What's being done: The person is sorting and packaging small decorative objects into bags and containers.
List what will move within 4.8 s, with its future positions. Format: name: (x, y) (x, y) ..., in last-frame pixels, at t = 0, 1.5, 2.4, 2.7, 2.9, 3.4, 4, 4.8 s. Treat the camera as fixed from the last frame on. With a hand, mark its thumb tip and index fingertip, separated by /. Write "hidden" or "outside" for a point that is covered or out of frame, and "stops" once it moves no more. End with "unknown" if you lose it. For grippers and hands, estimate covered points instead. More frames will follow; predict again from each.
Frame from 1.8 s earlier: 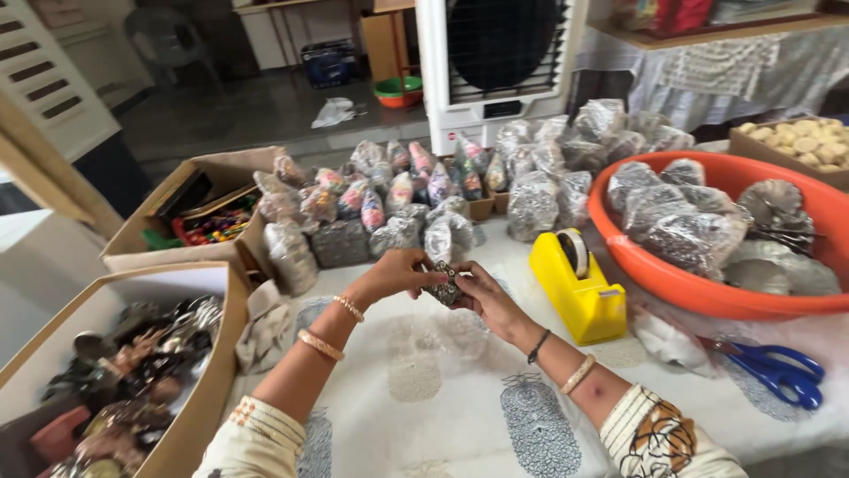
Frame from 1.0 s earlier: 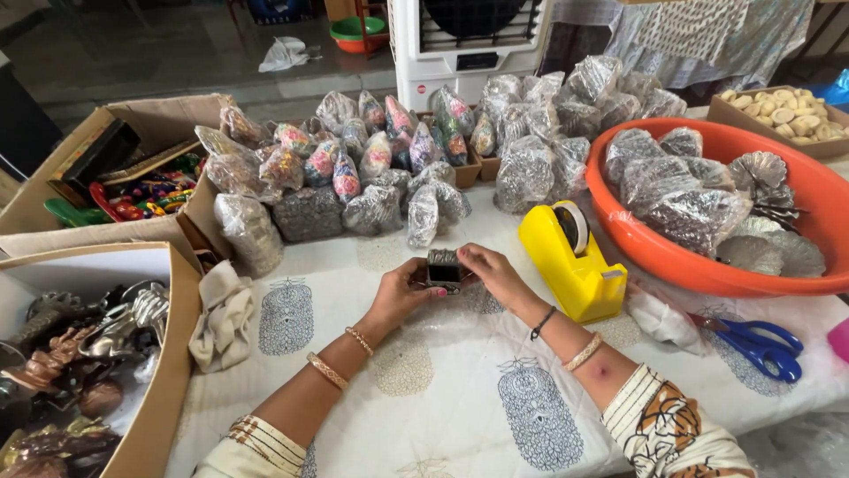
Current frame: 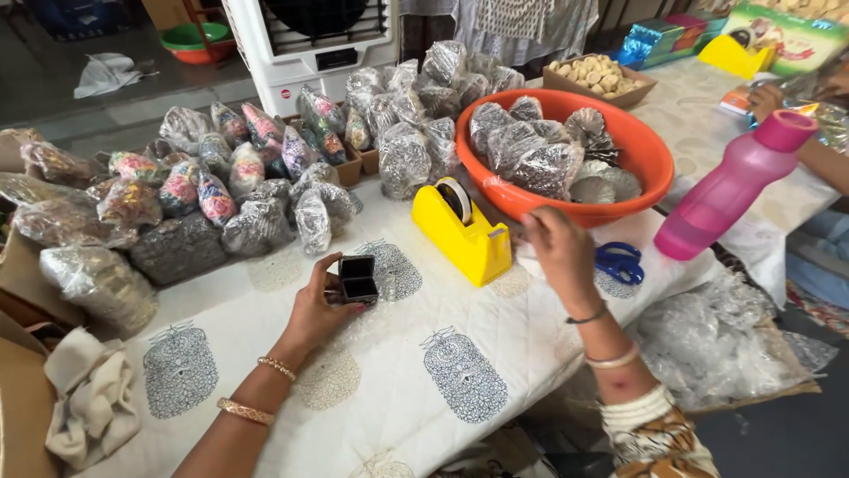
small ornate metal trinket box: (357, 280) hidden (343, 296) (342, 291) (343, 291) (364, 285) stops
small white wiping cloth: (531, 260) (343, 286) (347, 283) (350, 285) (350, 283) (344, 234) (425, 276) (432, 252)
left hand: (360, 308)/(340, 256) (366, 310)/(343, 271) (368, 311)/(344, 260) (368, 312)/(344, 261) (369, 313)/(344, 261) (366, 316)/(348, 259) (363, 312)/(346, 270) (358, 304)/(348, 275)
right hand: (518, 223)/(523, 220) (369, 290)/(368, 284) (370, 308)/(361, 292) (375, 306)/(364, 297) (374, 308)/(367, 295) (378, 256)/(374, 238) (408, 258)/(416, 247) (370, 278)/(362, 267)

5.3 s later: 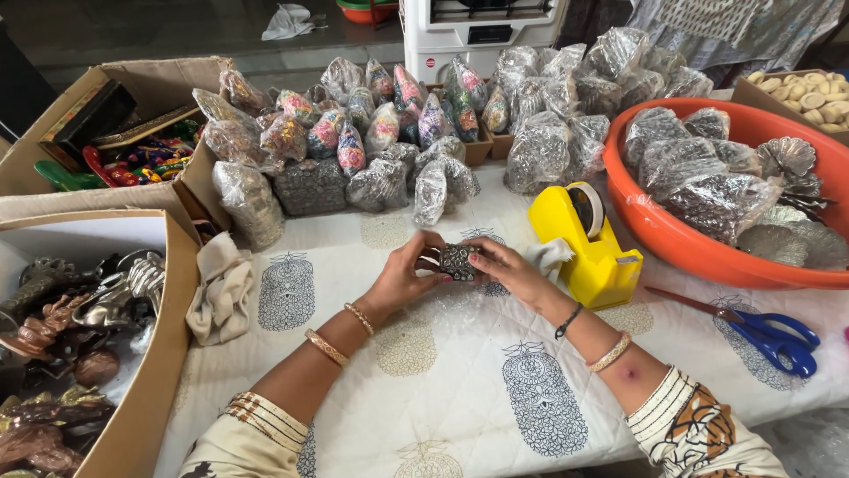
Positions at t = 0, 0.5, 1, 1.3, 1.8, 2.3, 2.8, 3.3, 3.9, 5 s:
small ornate metal trinket box: (459, 262) (461, 247) (444, 279) (446, 283) (449, 288) (453, 287) (456, 281) (452, 289) (451, 284) (445, 284)
left hand: (448, 278)/(441, 243) (432, 314)/(437, 247) (423, 312)/(432, 233) (424, 304)/(432, 233) (407, 294)/(419, 252) (435, 265)/(426, 241) (440, 285)/(447, 263) (444, 290)/(453, 277) (453, 295)/(451, 249) (455, 286)/(440, 275)
right hand: (473, 256)/(461, 247) (466, 265)/(472, 237) (445, 314)/(450, 276) (444, 317)/(452, 277) (447, 317)/(450, 277) (444, 309)/(448, 276) (442, 298)/(452, 268) (477, 286)/(480, 269) (455, 277)/(458, 260) (449, 308)/(448, 269)

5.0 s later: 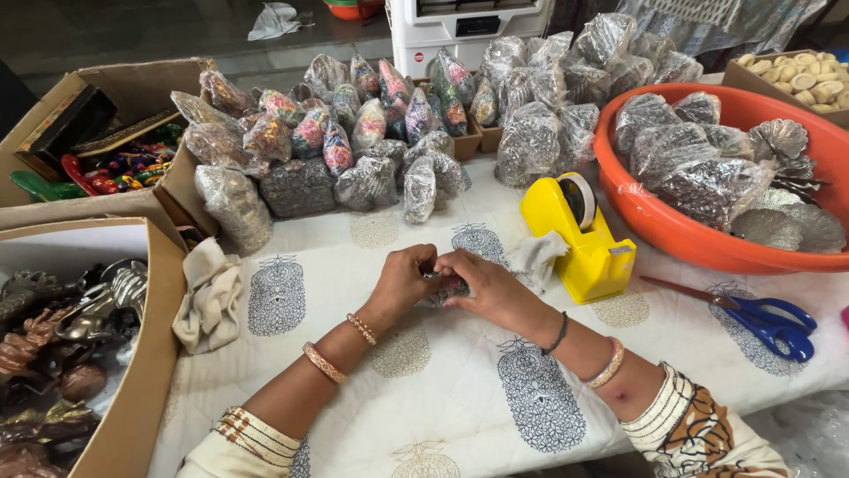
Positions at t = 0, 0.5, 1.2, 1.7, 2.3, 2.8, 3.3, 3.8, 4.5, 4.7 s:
left hand: (451, 284)/(435, 273) (447, 290)/(441, 275) (445, 287)/(443, 275) (438, 289)/(440, 278) (435, 287)/(442, 269) (441, 286)/(443, 270) (443, 290)/(445, 273) (437, 289)/(445, 270) stops
right hand: (446, 307)/(442, 268) (454, 283)/(453, 257) (476, 292)/(473, 279) (459, 287)/(460, 275) (454, 296)/(453, 288) (456, 292)/(453, 283) (455, 290)/(452, 275) (472, 313)/(456, 276) (460, 305)/(442, 288) (457, 305)/(443, 290)

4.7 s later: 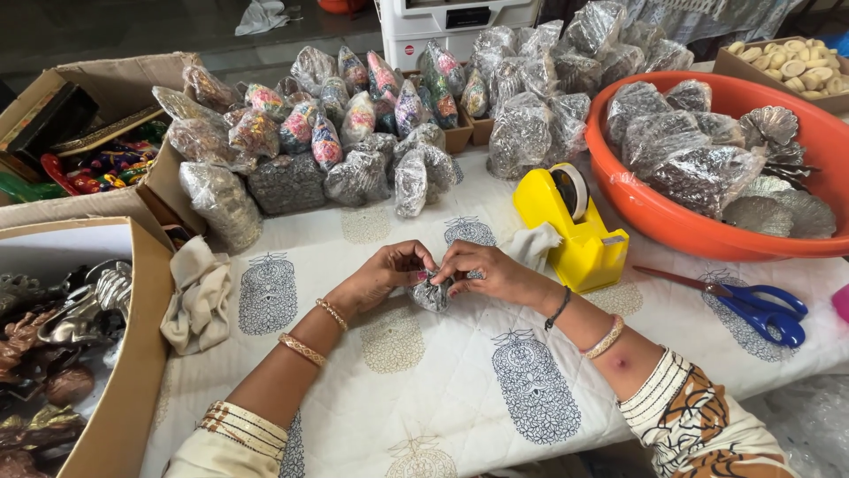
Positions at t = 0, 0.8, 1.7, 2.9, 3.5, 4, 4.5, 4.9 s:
small ornate metal trinket box: (431, 292) (445, 292) (436, 294) (440, 298) (441, 298) (442, 297) (449, 289) (450, 287)
clear plastic wrapping sheet: (431, 293) (445, 294) (436, 298) (440, 302) (441, 301) (442, 300) (449, 290) (450, 288)
left hand: (425, 284)/(431, 269) (441, 283)/(439, 274) (431, 281)/(431, 267) (442, 296)/(436, 269) (438, 302)/(439, 278) (429, 317)/(445, 276) (427, 292)/(417, 279) (427, 283)/(421, 278)
right hand: (450, 299)/(435, 285) (463, 288)/(455, 272) (443, 298)/(450, 279) (443, 302)/(448, 284) (444, 297)/(449, 280) (444, 295)/(447, 272) (444, 287)/(450, 269) (445, 286)/(447, 268)

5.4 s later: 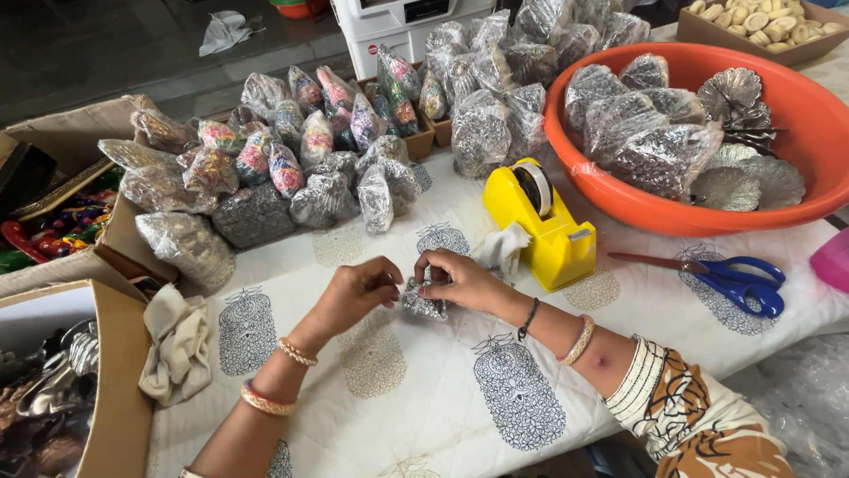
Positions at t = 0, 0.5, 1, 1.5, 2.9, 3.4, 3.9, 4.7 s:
left hand: (396, 293)/(401, 284) (400, 299)/(402, 284) (401, 294)/(403, 282) (409, 292)/(405, 288) (411, 297)/(419, 266) (415, 306)/(420, 271) (419, 304)/(422, 291) (422, 304)/(420, 297)

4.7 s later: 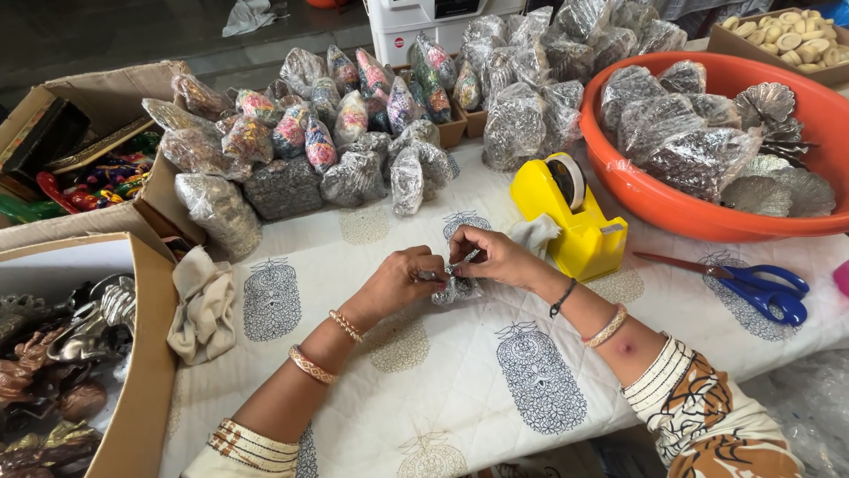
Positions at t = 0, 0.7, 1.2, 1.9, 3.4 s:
strip of clear tape: hidden hidden (605, 228) (613, 224) (460, 285)
right hand: (455, 274)/(454, 255) (500, 211)/(504, 202) (610, 215)/(619, 215) (620, 218)/(632, 219) (467, 285)/(467, 279)

